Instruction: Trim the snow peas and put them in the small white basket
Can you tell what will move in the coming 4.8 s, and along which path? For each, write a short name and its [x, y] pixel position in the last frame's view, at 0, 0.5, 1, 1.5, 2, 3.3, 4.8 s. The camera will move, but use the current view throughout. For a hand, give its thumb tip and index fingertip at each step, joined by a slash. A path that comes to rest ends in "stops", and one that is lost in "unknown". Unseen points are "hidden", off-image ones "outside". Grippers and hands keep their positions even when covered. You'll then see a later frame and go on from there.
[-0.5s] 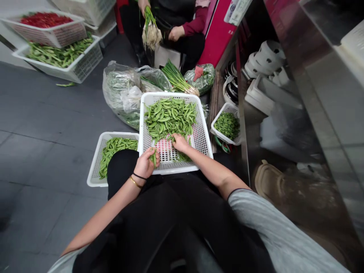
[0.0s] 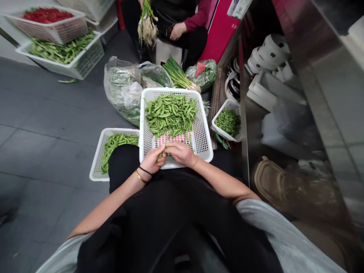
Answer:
handful of snow peas: [161, 156] [158, 154] [147, 147] [159, 156] [163, 156] [157, 150] [163, 161]
green snow pea pod: [165, 149] [167, 160] [159, 147] [167, 153] hidden hidden hidden
left hand: [166, 146]/[164, 152] [169, 158]/[168, 158] [159, 147]/[153, 149] [168, 158]/[165, 160] [166, 145]/[168, 151] [171, 152]/[167, 154] [175, 166]/[170, 167]
right hand: [172, 150]/[167, 151] [171, 152]/[171, 153] [185, 144]/[184, 144] [170, 148]/[171, 155] [169, 146]/[170, 151] [168, 157]/[171, 155] [172, 159]/[176, 163]

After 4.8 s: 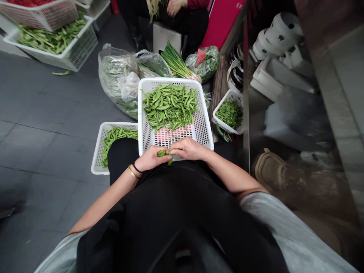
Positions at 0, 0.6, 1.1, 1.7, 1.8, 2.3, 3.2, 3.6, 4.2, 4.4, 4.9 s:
handful of snow peas: [162, 153] [151, 149] [157, 151] [154, 150] [155, 150] [156, 158] [140, 142] [146, 148] [154, 158] [156, 158] [147, 147]
green snow pea pod: hidden hidden [167, 149] [166, 149] [167, 149] [162, 162] hidden hidden hidden hidden hidden
green snow pea pod: hidden hidden hidden hidden hidden hidden hidden hidden [166, 163] [170, 159] [163, 146]
left hand: [174, 158]/[169, 159] [159, 143]/[161, 148] [168, 143]/[166, 147] [166, 141]/[165, 145] [166, 141]/[163, 146] [168, 156]/[171, 156] [142, 129]/[145, 135] [152, 138]/[151, 142] [168, 154]/[166, 153] [169, 152]/[166, 153] [160, 142]/[157, 142]
right hand: [171, 151]/[175, 156] [184, 118]/[184, 118] [173, 151]/[175, 154] [173, 151]/[172, 151] [173, 152]/[172, 152] [192, 136]/[190, 139] [182, 149]/[182, 150] [186, 132]/[185, 132] [170, 150]/[173, 151] [168, 148]/[172, 150] [170, 152]/[174, 153]

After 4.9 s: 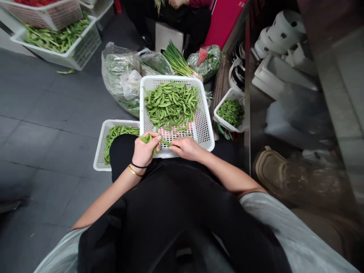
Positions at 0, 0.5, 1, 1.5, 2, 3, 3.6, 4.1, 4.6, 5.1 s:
handful of snow peas: [148, 142] [148, 144] [151, 143] [157, 149] [158, 155] [143, 140] [157, 150] [151, 146] [157, 148] [160, 140]
green snow pea pod: hidden hidden [173, 123] [168, 147] [165, 159] hidden hidden hidden hidden hidden
green snow pea pod: hidden hidden hidden hidden hidden [166, 127] [171, 152] [160, 141] [164, 145] hidden
left hand: [162, 137]/[159, 138] [156, 139]/[158, 140] [161, 139]/[160, 140] [168, 144]/[165, 146] [166, 154]/[167, 155] [147, 133]/[149, 133] [171, 148]/[167, 146] [160, 138]/[155, 142] [165, 149]/[165, 143] [171, 141]/[164, 145]
right hand: [171, 148]/[175, 149] [183, 148]/[188, 149] [176, 120]/[177, 122] [169, 156]/[174, 158] [180, 143]/[179, 138] [169, 130]/[172, 130] [173, 141]/[172, 139] [182, 138]/[183, 143] [168, 147]/[171, 150] [169, 135]/[173, 138]

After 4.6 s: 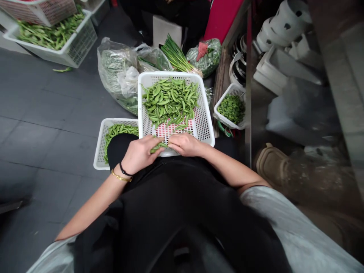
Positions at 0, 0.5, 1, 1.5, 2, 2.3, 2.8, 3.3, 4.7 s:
handful of snow peas: [156, 148] [159, 140] [92, 125] hidden hidden hidden hidden hidden hidden
green snow pea pod: hidden hidden [185, 123] [176, 129] [164, 147] [161, 156] [168, 153] hidden hidden
left hand: [164, 148]/[164, 142] [170, 141]/[163, 144] [109, 125]/[104, 126] [121, 128]/[124, 128] [162, 143]/[159, 143] [164, 152]/[165, 151] [171, 157]/[171, 158] [143, 128]/[144, 136] [162, 138]/[159, 141]
right hand: [167, 146]/[170, 149] [168, 134]/[172, 137] [190, 125]/[189, 126] [181, 128]/[182, 127] [168, 151]/[169, 150] [184, 130]/[185, 132] [169, 148]/[169, 153] [185, 128]/[183, 128] [169, 150]/[169, 149]

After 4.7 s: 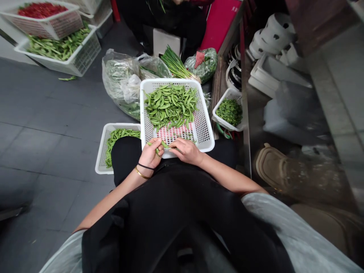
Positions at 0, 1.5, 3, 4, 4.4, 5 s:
handful of snow peas: [157, 147] [154, 146] [159, 142] [160, 150] [166, 152] [148, 137]
left hand: [164, 138]/[161, 142] [162, 139]/[163, 141] [163, 136]/[163, 137] [170, 147]/[170, 149] [176, 157]/[172, 157] [148, 129]/[152, 131]
right hand: [171, 149]/[171, 149] [183, 143]/[183, 145] [182, 126]/[187, 125] [193, 129]/[194, 133] [175, 152]/[179, 155] [187, 133]/[186, 129]

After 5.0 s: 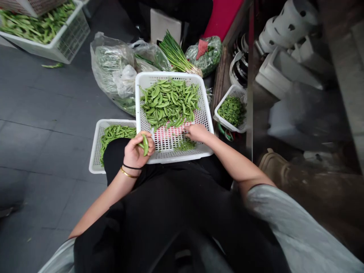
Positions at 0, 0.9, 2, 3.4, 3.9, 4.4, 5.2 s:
handful of snow peas: [144, 145] [153, 156] [155, 156] [161, 164] [163, 163] [159, 157] [151, 150]
green snow pea pod: hidden [180, 123] [168, 155] [165, 170] hidden hidden hidden
left hand: [144, 136]/[149, 137] [163, 148]/[164, 149] [166, 151]/[163, 151] [169, 163]/[170, 162] [174, 168]/[172, 166] [170, 159]/[169, 163] [159, 142]/[160, 139]
right hand: [187, 136]/[185, 131] [186, 125]/[185, 123] [173, 162]/[174, 157] [186, 145]/[184, 149] [171, 160]/[175, 161] [170, 160]/[173, 160] [186, 121]/[187, 118]

